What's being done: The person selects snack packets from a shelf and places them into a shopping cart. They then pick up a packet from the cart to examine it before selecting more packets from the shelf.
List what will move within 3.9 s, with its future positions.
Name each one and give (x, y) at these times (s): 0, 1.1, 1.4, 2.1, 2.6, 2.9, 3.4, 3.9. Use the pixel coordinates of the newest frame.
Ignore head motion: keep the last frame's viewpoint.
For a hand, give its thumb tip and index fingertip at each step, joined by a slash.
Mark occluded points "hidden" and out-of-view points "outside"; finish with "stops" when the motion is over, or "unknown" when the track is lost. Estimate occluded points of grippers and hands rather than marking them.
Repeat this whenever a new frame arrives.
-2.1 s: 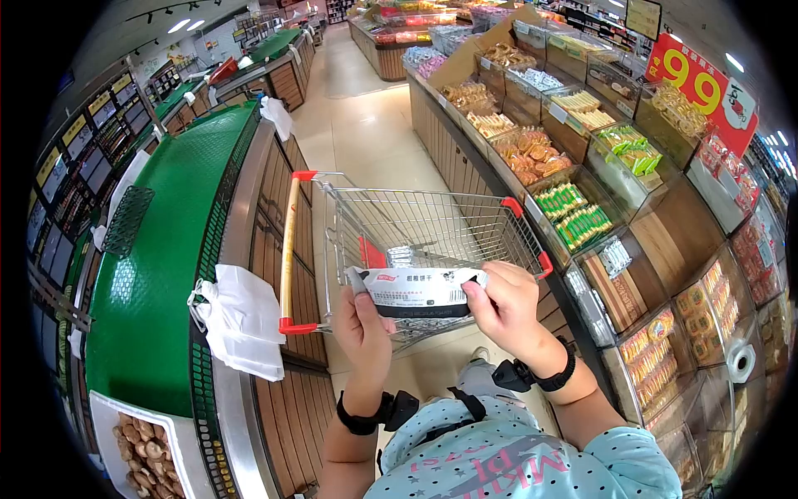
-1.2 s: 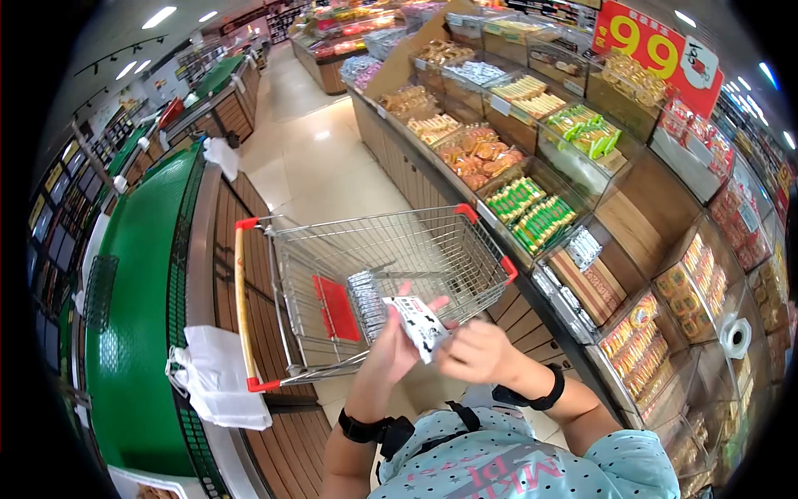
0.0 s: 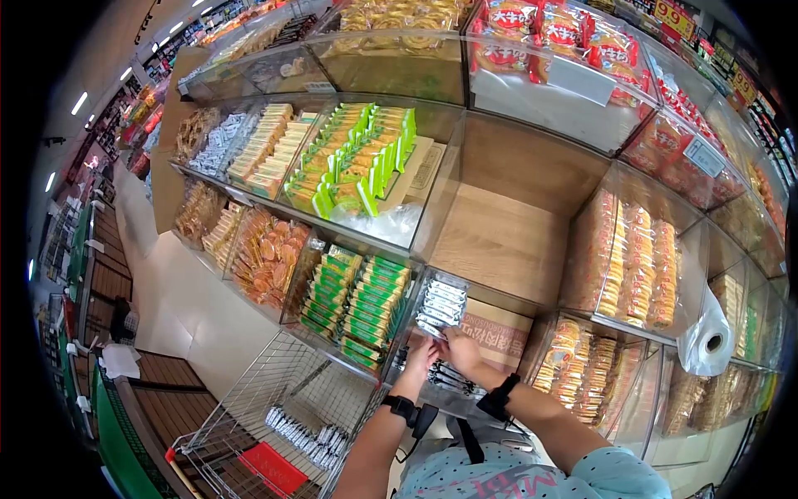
black-and-white snack packet: hidden hidden hidden hidden (315, 434) (318, 433) (298, 437) outside
left hand: (430, 339)/(432, 339) (379, 402)/(385, 395) (325, 474)/(326, 467) outside outside/(288, 498) outside/(289, 497) outside/(288, 498) outside
right hand: (441, 343)/(446, 334) (444, 336)/(459, 332) (448, 338)/(465, 334) (307, 457)/(306, 452) (319, 427)/(318, 425) (326, 430)/(320, 426) (301, 437)/(308, 438) outside

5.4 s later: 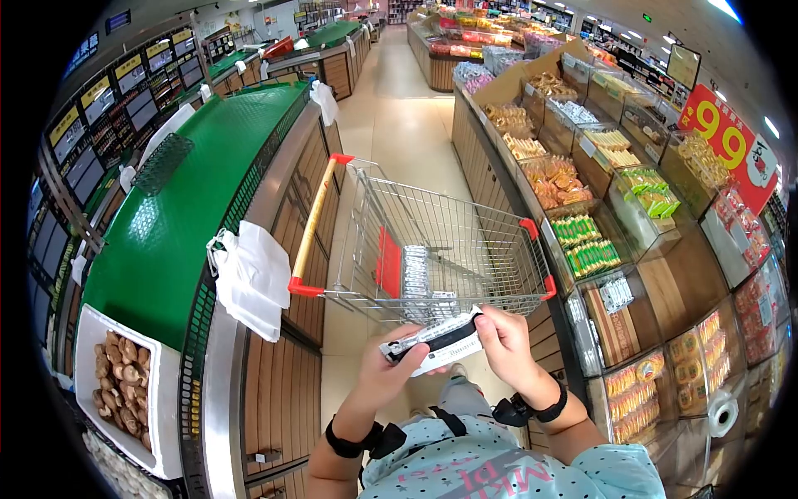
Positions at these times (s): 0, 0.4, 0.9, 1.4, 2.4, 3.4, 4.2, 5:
black-and-white snack packet: (433, 342) (434, 369) (428, 312) (432, 322) (504, 304) (620, 285) (625, 280) (613, 274)
left hand: (423, 347)/(431, 332) (428, 338)/(428, 334) (369, 315)/(383, 322) (373, 323)/(385, 296) (480, 292)/(503, 294) (608, 293)/(602, 298) (604, 291)/(601, 296) (418, 295)/(416, 284)
right hand: (472, 323)/(474, 328) (436, 322)/(442, 328) (462, 316)/(456, 308) (484, 322)/(456, 317) (496, 347)/(508, 340) (613, 297)/(617, 293) (616, 297)/(617, 294) (542, 289)/(545, 280)

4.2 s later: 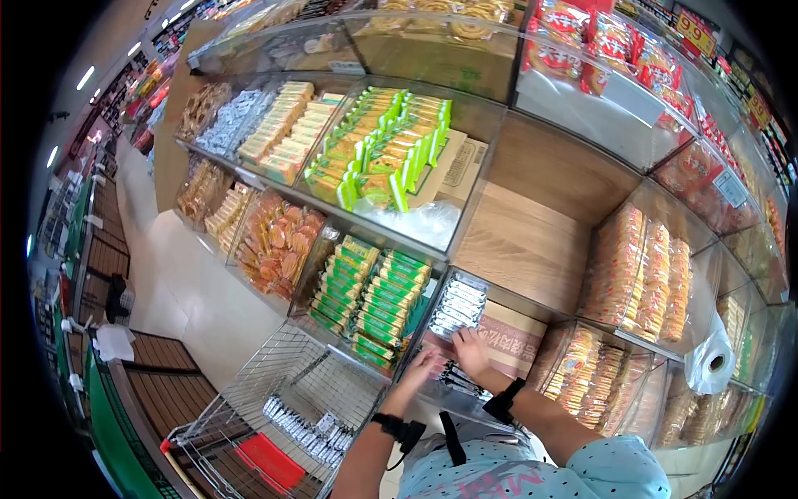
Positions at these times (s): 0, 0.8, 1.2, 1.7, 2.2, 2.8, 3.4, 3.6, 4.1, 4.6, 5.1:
black-and-white snack packet: (449, 331) (417, 390) hidden hidden hidden hidden hidden hidden hidden hidden hidden
black-and-white snack packet: (328, 424) (328, 424) (328, 424) (328, 424) (327, 425) (260, 465) hidden hidden hidden hidden hidden
left hand: (435, 353)/(439, 352) outside outside/(276, 498) (290, 496)/(287, 490) (295, 497)/(292, 491) (278, 498)/(286, 493) unknown
right hand: (458, 345)/(455, 338) (362, 452)/(355, 445) (310, 455)/(308, 449) (316, 419)/(312, 416) (328, 421)/(323, 417) (258, 468)/(258, 459) outside unknown

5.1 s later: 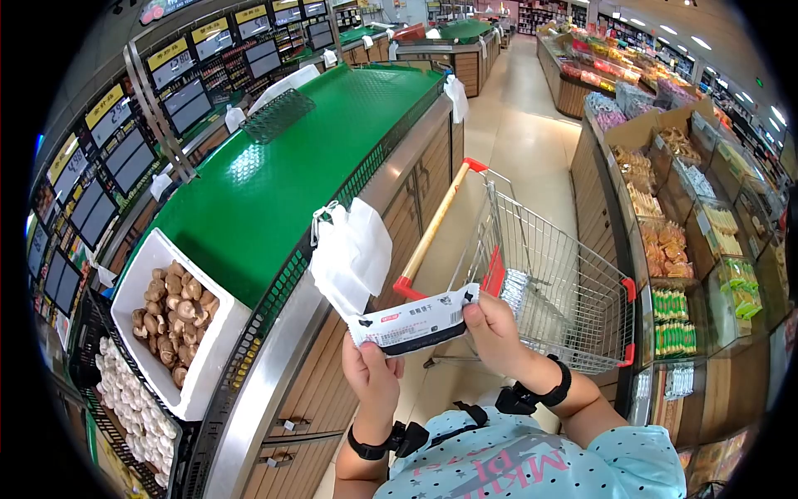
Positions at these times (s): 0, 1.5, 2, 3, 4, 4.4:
black-and-white snack packet: (413, 322) (672, 368) (685, 377) (689, 374) hidden hidden
left hand: (361, 339)/(376, 325) (661, 372)/(661, 369) (665, 395)/(675, 380) (638, 366)/(644, 359) (522, 314)/(526, 305) (513, 317)/(514, 313)
right hand: (464, 305)/(447, 306) (667, 376)/(669, 375) (677, 383)/(679, 383) (676, 379)/(683, 375) (565, 327)/(564, 327) (542, 335)/(541, 336)

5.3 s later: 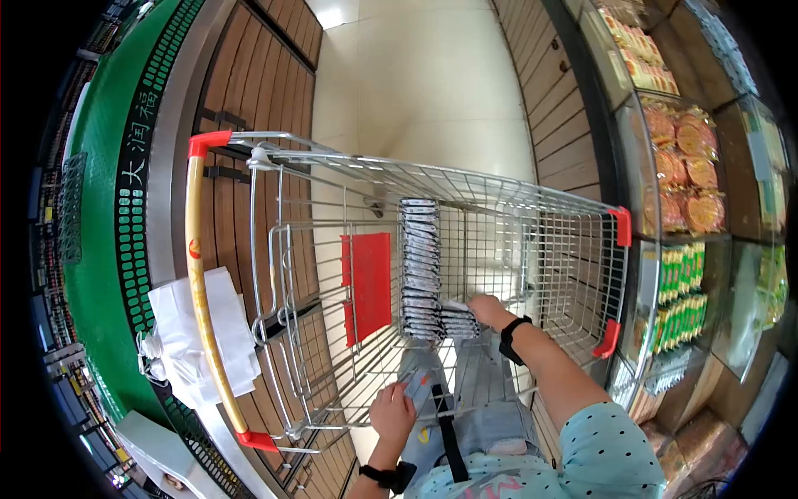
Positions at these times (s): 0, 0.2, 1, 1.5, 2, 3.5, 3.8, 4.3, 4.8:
black-and-white snack packet: (458, 306) (465, 309) outside outside outside outside (682, 489) (665, 440) (661, 396)
left hand: (405, 396)/(405, 387) (407, 400)/(410, 392) outside outside outside outside (694, 482)/(696, 463) (670, 431)/(676, 419) (650, 403)/(657, 383)
right hand: (475, 309)/(472, 308) (476, 317)/(477, 313) outside outside outside unknown

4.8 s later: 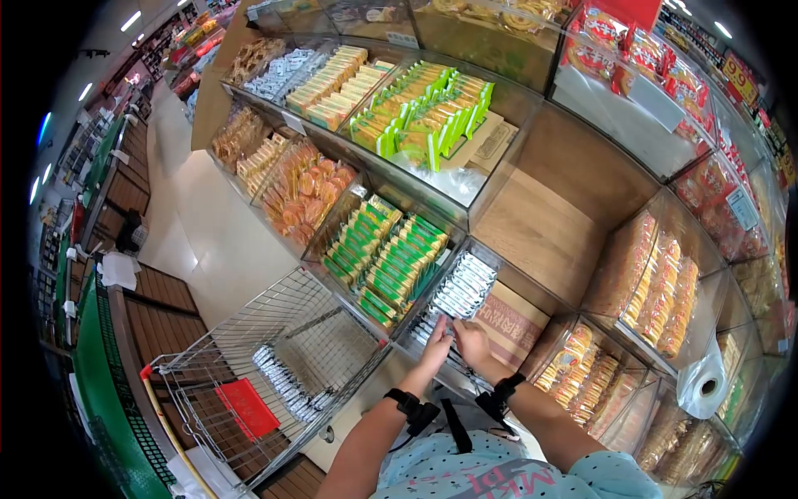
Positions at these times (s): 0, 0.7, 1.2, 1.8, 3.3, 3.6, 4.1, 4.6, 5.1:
black-and-white snack packet: hidden hidden hidden hidden (314, 393) (319, 393) (273, 377) (321, 469) outside
left hand: (451, 336)/(444, 316) (447, 338)/(444, 318) (330, 415)/(333, 403) (271, 447)/(270, 439) (256, 447)/(256, 441) (260, 450)/(259, 443) (264, 451)/(265, 448) (271, 459)/(270, 453) outside
right hand: (459, 335)/(457, 327) (454, 329)/(450, 321) (447, 325)/(448, 316) (364, 396)/(367, 387) (319, 388)/(315, 387) (322, 386)/(323, 385) (278, 375)/(277, 372) (332, 476)/(336, 472) outside

